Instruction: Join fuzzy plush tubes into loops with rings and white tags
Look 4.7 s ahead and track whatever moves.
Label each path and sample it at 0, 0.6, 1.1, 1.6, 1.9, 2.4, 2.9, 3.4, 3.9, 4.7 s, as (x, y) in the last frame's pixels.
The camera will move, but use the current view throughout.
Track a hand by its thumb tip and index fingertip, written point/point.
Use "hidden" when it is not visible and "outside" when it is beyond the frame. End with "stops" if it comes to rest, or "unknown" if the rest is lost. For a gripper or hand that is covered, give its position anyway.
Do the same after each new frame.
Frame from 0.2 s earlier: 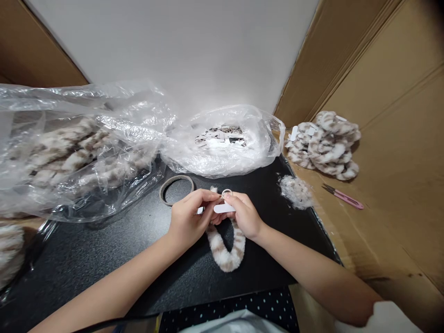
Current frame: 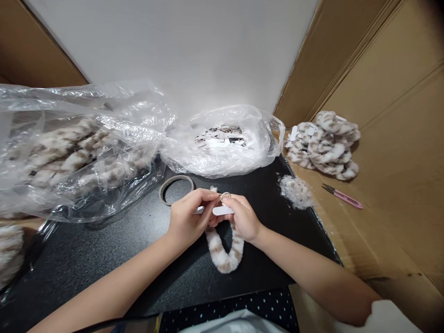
right hand: (220, 195)/(217, 209) (224, 189)/(217, 211) (225, 188)/(221, 211) (222, 191)/(215, 213) (218, 204)/(224, 236) (221, 191)/(217, 215) (224, 189)/(216, 209) (226, 187)/(219, 208) (226, 190)/(221, 217) (226, 187)/(221, 213)

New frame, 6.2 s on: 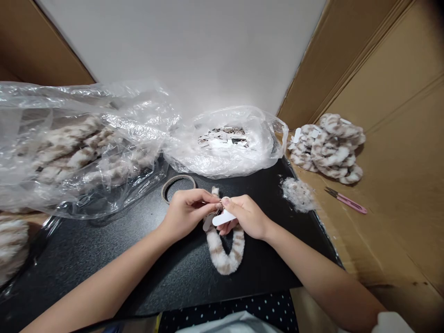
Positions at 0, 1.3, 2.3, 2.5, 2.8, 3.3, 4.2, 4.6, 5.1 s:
bunch of metal rings with white tags: (219, 213) (230, 200) (226, 192) (221, 192) (223, 191) (231, 195) (205, 195) (213, 198) (204, 195)
left hand: (219, 204)/(220, 207) (213, 232)/(212, 210) (203, 193)/(209, 181) (198, 187)/(203, 176) (199, 183)/(205, 174) (215, 196)/(211, 178) (191, 183)/(195, 184) (216, 196)/(211, 192) (203, 187)/(197, 178)
right hand: (220, 197)/(219, 222) (239, 208)/(239, 222) (244, 187)/(243, 195) (239, 186)/(235, 192) (238, 187)/(232, 190) (235, 193)/(225, 199) (210, 220)/(205, 216) (221, 202)/(218, 192) (223, 199)/(222, 197)

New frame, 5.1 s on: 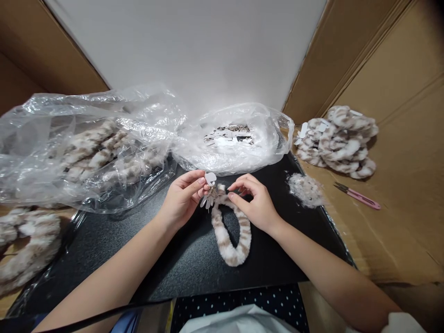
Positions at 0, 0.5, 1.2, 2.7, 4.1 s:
bunch of metal rings with white tags: (211, 190) (219, 192) (234, 196) (232, 190) (209, 213)
left hand: (209, 182)/(204, 174) (218, 185)/(214, 174) (229, 198)/(229, 196) (224, 192)/(225, 185) (220, 191)/(215, 197)
right hand: (229, 194)/(228, 192) (224, 195)/(224, 195) (240, 179)/(239, 183) (244, 177)/(245, 180) (237, 135)/(235, 134)

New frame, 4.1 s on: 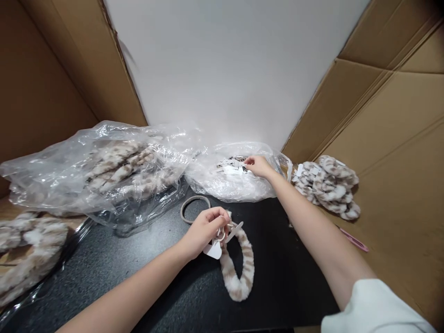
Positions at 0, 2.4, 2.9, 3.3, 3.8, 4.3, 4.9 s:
bunch of metal rings with white tags: (221, 238) hidden hidden hidden (226, 227) (221, 233) (229, 230)
single metal ring with white tag: hidden hidden hidden hidden (242, 221) (236, 228) (239, 226)

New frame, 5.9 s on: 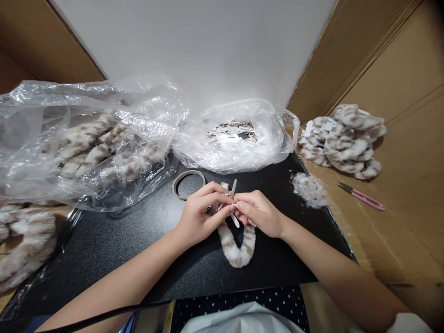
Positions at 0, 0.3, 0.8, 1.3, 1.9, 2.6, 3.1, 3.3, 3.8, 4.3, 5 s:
bunch of metal rings with white tags: (221, 205) (223, 202) (226, 205) (226, 205) (224, 203) (224, 201) (225, 199) (229, 196) (234, 191) (237, 197) (239, 197)
left hand: (233, 207)/(237, 206) (230, 200)/(231, 192) (235, 208)/(233, 194) (234, 209)/(239, 196) (232, 205)/(236, 192) (232, 202)/(233, 190) (233, 202)/(233, 188) (231, 199)/(233, 180) (229, 202)/(230, 169) (231, 197)/(230, 183) (232, 202)/(228, 201)
right hand: (233, 204)/(242, 219) (238, 197)/(246, 212) (237, 201)/(248, 213) (234, 204)/(238, 217) (234, 197)/(233, 212) (235, 195)/(233, 210) (237, 194)/(235, 208) (240, 190)/(237, 200) (240, 199)/(238, 184) (247, 177)/(243, 176) (250, 182)/(253, 168)

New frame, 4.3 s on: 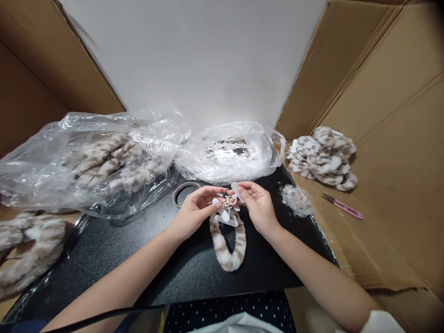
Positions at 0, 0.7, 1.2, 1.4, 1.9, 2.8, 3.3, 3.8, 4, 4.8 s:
bunch of metal rings with white tags: (229, 205) (230, 205) (232, 182) (232, 176) (230, 177) (229, 179) (232, 179) (233, 178) (233, 178) (230, 176)
left hand: (224, 205)/(224, 193) (225, 209)/(221, 209) (234, 189)/(239, 179) (235, 178)/(243, 181) (231, 187)/(239, 180) (226, 177)/(228, 183) (227, 182)/(228, 185) (228, 180)/(228, 184) (227, 175)/(225, 186) (227, 177)/(222, 186)
right hand: (237, 188)/(235, 187) (239, 191)/(242, 180) (233, 175)/(227, 167) (231, 166)/(225, 157) (232, 165)/(221, 163) (233, 177)/(223, 168) (231, 177)/(222, 168) (231, 177)/(224, 167) (232, 177)/(225, 164) (234, 165)/(232, 153)

